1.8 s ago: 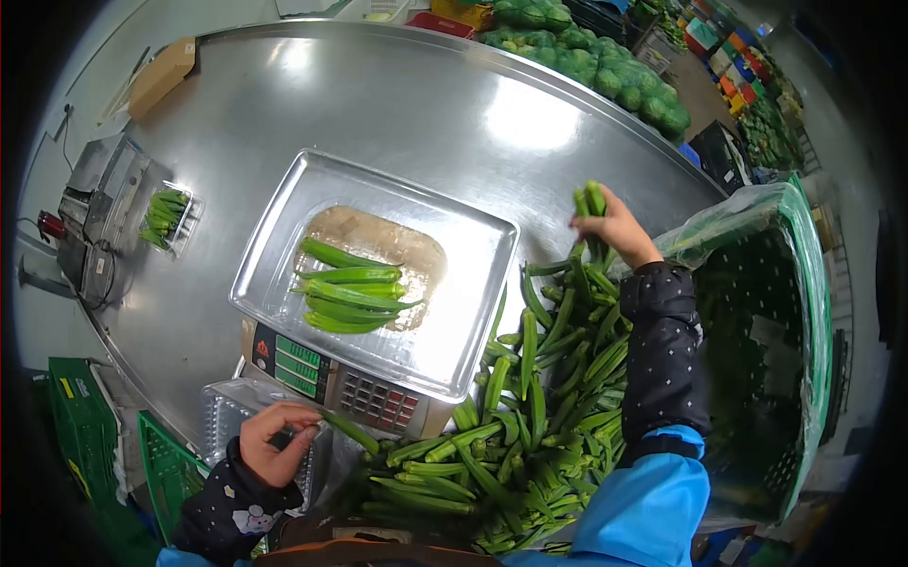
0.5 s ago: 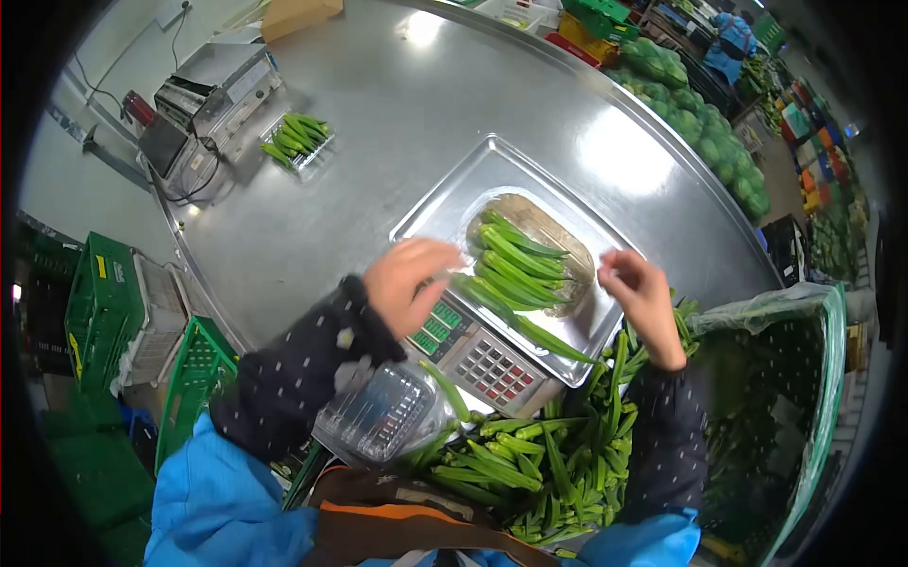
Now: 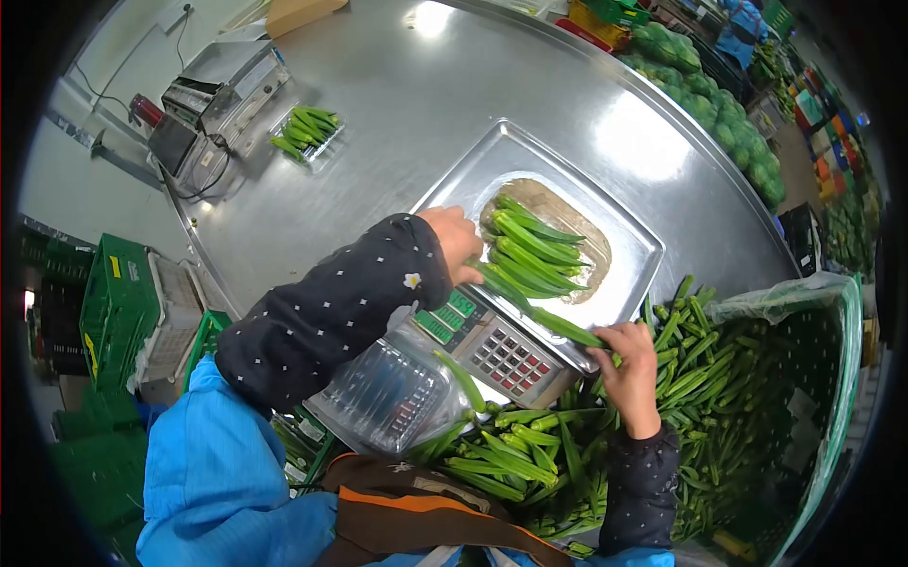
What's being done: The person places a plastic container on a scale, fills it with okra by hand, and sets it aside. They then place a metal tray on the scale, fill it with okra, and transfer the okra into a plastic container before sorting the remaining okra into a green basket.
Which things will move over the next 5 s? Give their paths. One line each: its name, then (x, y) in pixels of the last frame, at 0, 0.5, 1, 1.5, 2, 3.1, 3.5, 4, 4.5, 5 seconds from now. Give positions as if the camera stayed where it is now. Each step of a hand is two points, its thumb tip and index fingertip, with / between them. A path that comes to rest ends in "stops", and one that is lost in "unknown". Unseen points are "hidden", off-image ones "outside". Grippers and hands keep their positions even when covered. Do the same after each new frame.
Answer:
long okra pod: (565, 327) (519, 283) (519, 283) hidden hidden hidden hidden hidden hidden hidden
dark green okra pod: (501, 285) (477, 400) (492, 458) hidden hidden hidden hidden hidden hidden hidden
curved okra pod: hidden hidden hidden (558, 253) (567, 339) hidden hidden hidden hidden hidden
green okra pod: hidden hidden hidden hidden hidden (534, 215) (518, 212) (479, 410) hidden hidden
left hand: (476, 277)/(475, 253) (450, 400)/(448, 379) (458, 471)/(464, 457) (530, 231)/(549, 207) (529, 232)/(542, 214) (497, 286)/(522, 216) (450, 207)/(466, 192) (522, 246)/(532, 231) (526, 342)/(547, 325) (487, 444)/(503, 436)
right hand: (595, 353)/(600, 336) (558, 319)/(567, 303) (640, 392)/(641, 387) (594, 274)/(596, 261) (582, 388)/(584, 382) (589, 247)/(580, 233) (539, 232)/(543, 223) (507, 431)/(501, 415) (666, 362)/(663, 362) (651, 316)/(661, 316)

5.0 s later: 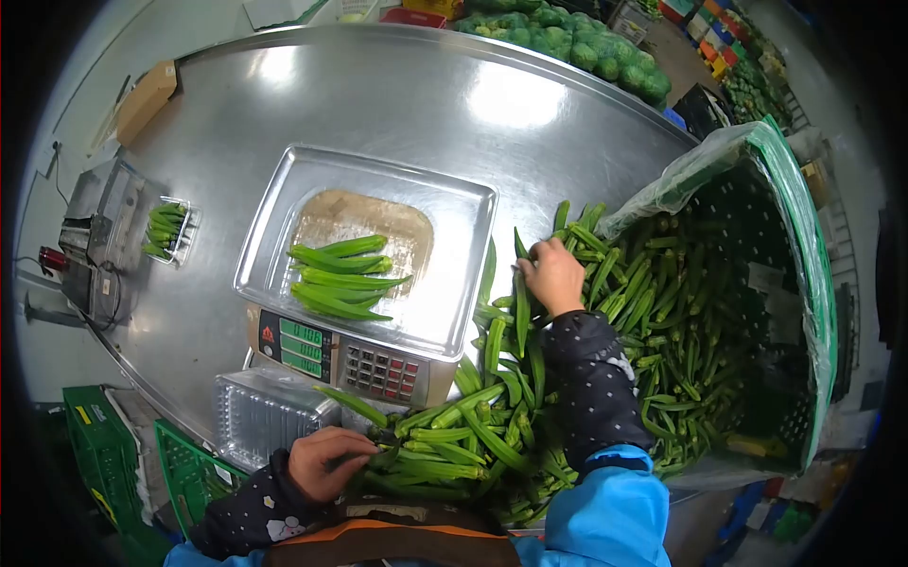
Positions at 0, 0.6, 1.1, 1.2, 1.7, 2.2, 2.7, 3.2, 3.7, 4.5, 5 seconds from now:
slender dark okra pod: (522, 249) (533, 225) (463, 424) (408, 447) (383, 455) hidden hidden hidden (410, 471) (406, 512) (392, 476)
light green okra pod: hidden hidden hidden hidden (535, 347) (464, 407) hidden hidden hidden hidden hidden
thick okra pod: hidden hidden hidden hidden hidden hidden hidden (495, 363) (460, 472) (428, 501) (413, 465)
left hand: (364, 463)/(373, 452) (367, 468)/(377, 459) (428, 486)/(433, 412) (446, 472)/(467, 449) (411, 459)/(431, 456) (446, 456)/(459, 419) (436, 479)/(477, 450) (442, 465)/(472, 430) (429, 470)/(467, 445) (415, 496)/(455, 476) (411, 492)/(427, 467)
right hand: (524, 264)/(537, 259) (517, 233)/(527, 238) (459, 445)/(447, 427) (462, 411)/(462, 398) (553, 387)/(559, 358) (484, 400)/(470, 388) (509, 446)/(495, 424) (491, 386)/(506, 367) (466, 471)/(452, 428) (436, 489)/(434, 460) (621, 364)/(627, 358)

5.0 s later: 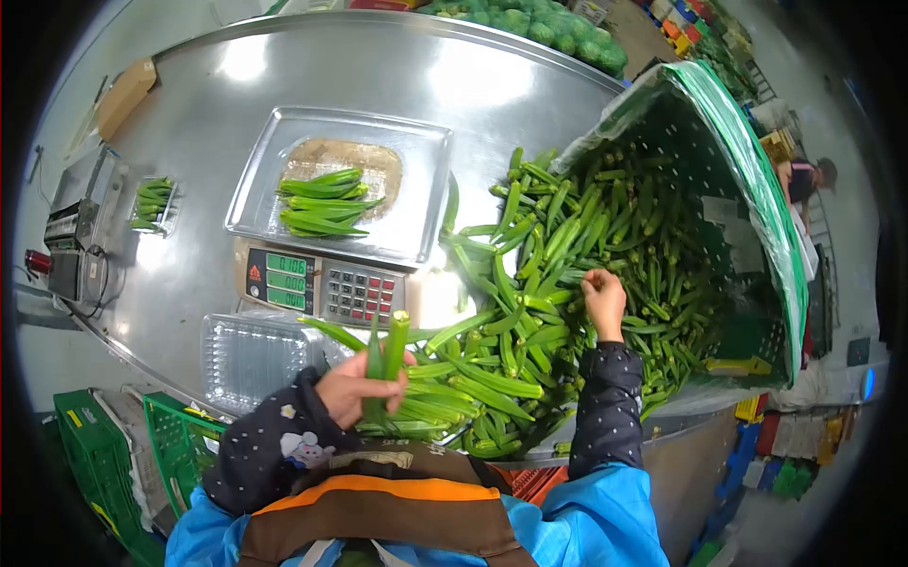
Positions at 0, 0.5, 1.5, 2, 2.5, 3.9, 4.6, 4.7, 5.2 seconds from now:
slender dark okra pod: (375, 371) (354, 182) (332, 180) (332, 180) (332, 180) hidden hidden hidden hidden
thick okra pod: (394, 357) (363, 174) (343, 166) stops
left hand: (393, 383)/(408, 359) (339, 206)/(356, 155) (341, 336)/(339, 281) (388, 385)/(394, 347) (353, 385)/(358, 358) (285, 212)/(277, 202) (295, 209)/(287, 204) (292, 207)/(286, 202) (281, 203)/(277, 196)
right hand: (585, 283)/(590, 277) (593, 306)/(596, 295) (482, 304)/(488, 302) (536, 230)/(520, 217) (541, 235)/(537, 225) (367, 187)/(371, 182) (365, 197)/(372, 195) (370, 197)/(375, 195) (378, 191)/(380, 190)

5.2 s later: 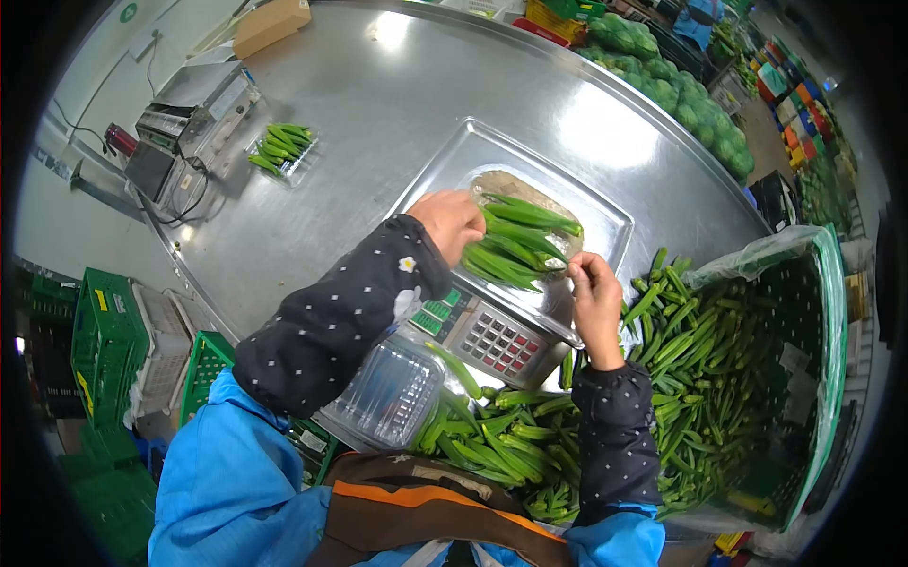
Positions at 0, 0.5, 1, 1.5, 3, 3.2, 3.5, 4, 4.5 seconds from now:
thick okra pod: (538, 215) (538, 215) (538, 215) (556, 223) (535, 219) stops
thin dark okra pod: (525, 238) (525, 446) hidden hidden hidden hidden hidden hidden hidden
tapered okra pod: hidden hidden hidden hidden (644, 297) (648, 307) (628, 296) (523, 228) (522, 233)
left hand: (475, 237)/(474, 229) (445, 414)/(444, 407) (450, 436)/(464, 428) (542, 228)/(558, 205) (485, 376)/(501, 365) (470, 372)/(484, 361) (493, 393)/(509, 386) (411, 354)/(422, 347) (441, 222)/(436, 194)
right hand: (572, 267)/(573, 266) (575, 458)/(576, 458) (665, 366)/(668, 361) (660, 353)/(663, 348) (643, 306)/(657, 307) (659, 305)/(657, 309) (636, 301)/(645, 290) (559, 240)/(567, 235) (583, 280)/(587, 276)

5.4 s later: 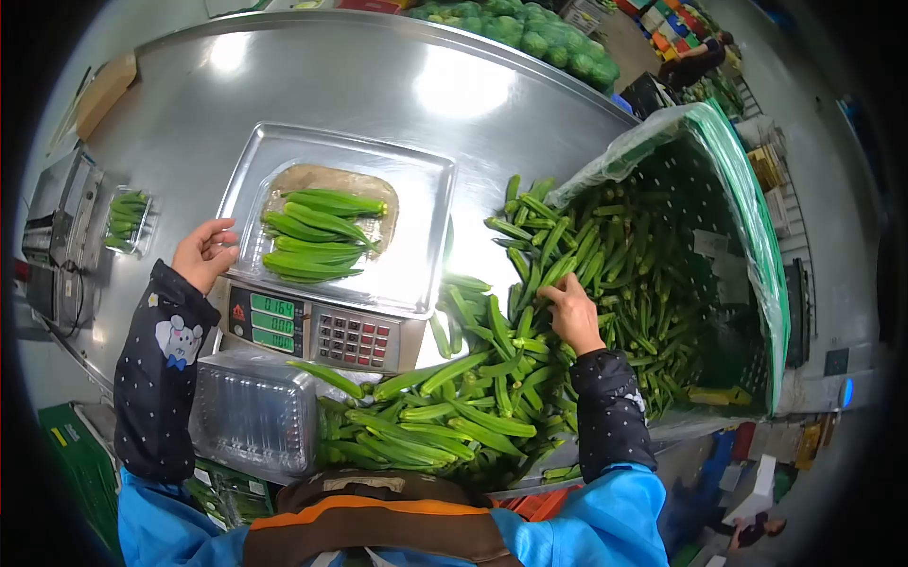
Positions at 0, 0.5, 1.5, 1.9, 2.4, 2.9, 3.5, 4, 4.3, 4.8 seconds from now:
clear plastic container of okra: (319, 235) (319, 235) (319, 235) (319, 235) (319, 235) (319, 235) (273, 221) (139, 299) (125, 276) (111, 257)
clear plastic container of short okra: (128, 221) (128, 221) (128, 221) (128, 221) (128, 221) (128, 221) (128, 221) (128, 221) (130, 216) (128, 198)
empty clear plastic container: (255, 414) (255, 414) (255, 414) (255, 414) (255, 414) (255, 414) (255, 414) (255, 414) (255, 414) (235, 411)
long light green okra pod: (558, 272) (515, 364) (417, 377) (389, 425) hidden hidden hidden hidden hidden hidden
slim okra pod: hidden hidden hidden (567, 313) (545, 293) (299, 253) hidden hidden hidden hidden
left hand: (233, 254)/(232, 224) (401, 380)/(414, 345) (369, 398)/(372, 372) (347, 434)/(355, 416) (338, 423)/(341, 409) (267, 386)/(266, 375) (205, 238)/(204, 228) (100, 300)/(103, 295) (99, 285)/(86, 297) (134, 285)/(98, 288)
right hand: (560, 307)/(546, 293) (545, 344)/(547, 328) (470, 391)/(469, 384) (567, 313)/(577, 317) (532, 333)/(536, 315) (347, 264)/(352, 249) (332, 265)/(344, 233) (222, 347)/(214, 324) (223, 394)/(214, 375) (256, 469)/(247, 456)

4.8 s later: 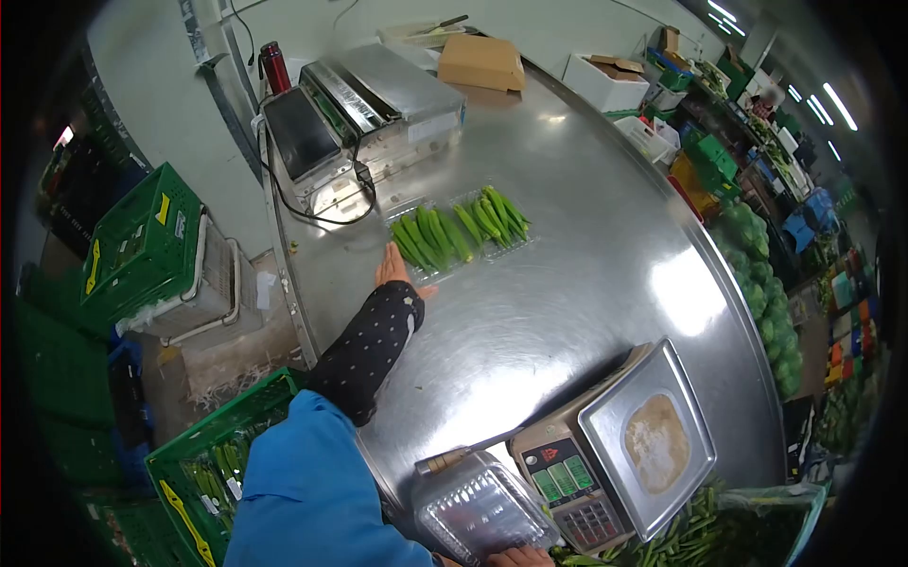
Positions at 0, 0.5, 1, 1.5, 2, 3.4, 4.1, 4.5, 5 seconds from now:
empty clear plastic container: (482, 513) (481, 512) (482, 503) (497, 536) (541, 549) (493, 535) (493, 535) hidden hidden
left hand: (431, 291)/(386, 241) (430, 548)/(450, 533) (428, 545)/(432, 543) outside outside outside outside outside outside
right hand: outside/(496, 566) outside outside outside outside outside outside outside outside

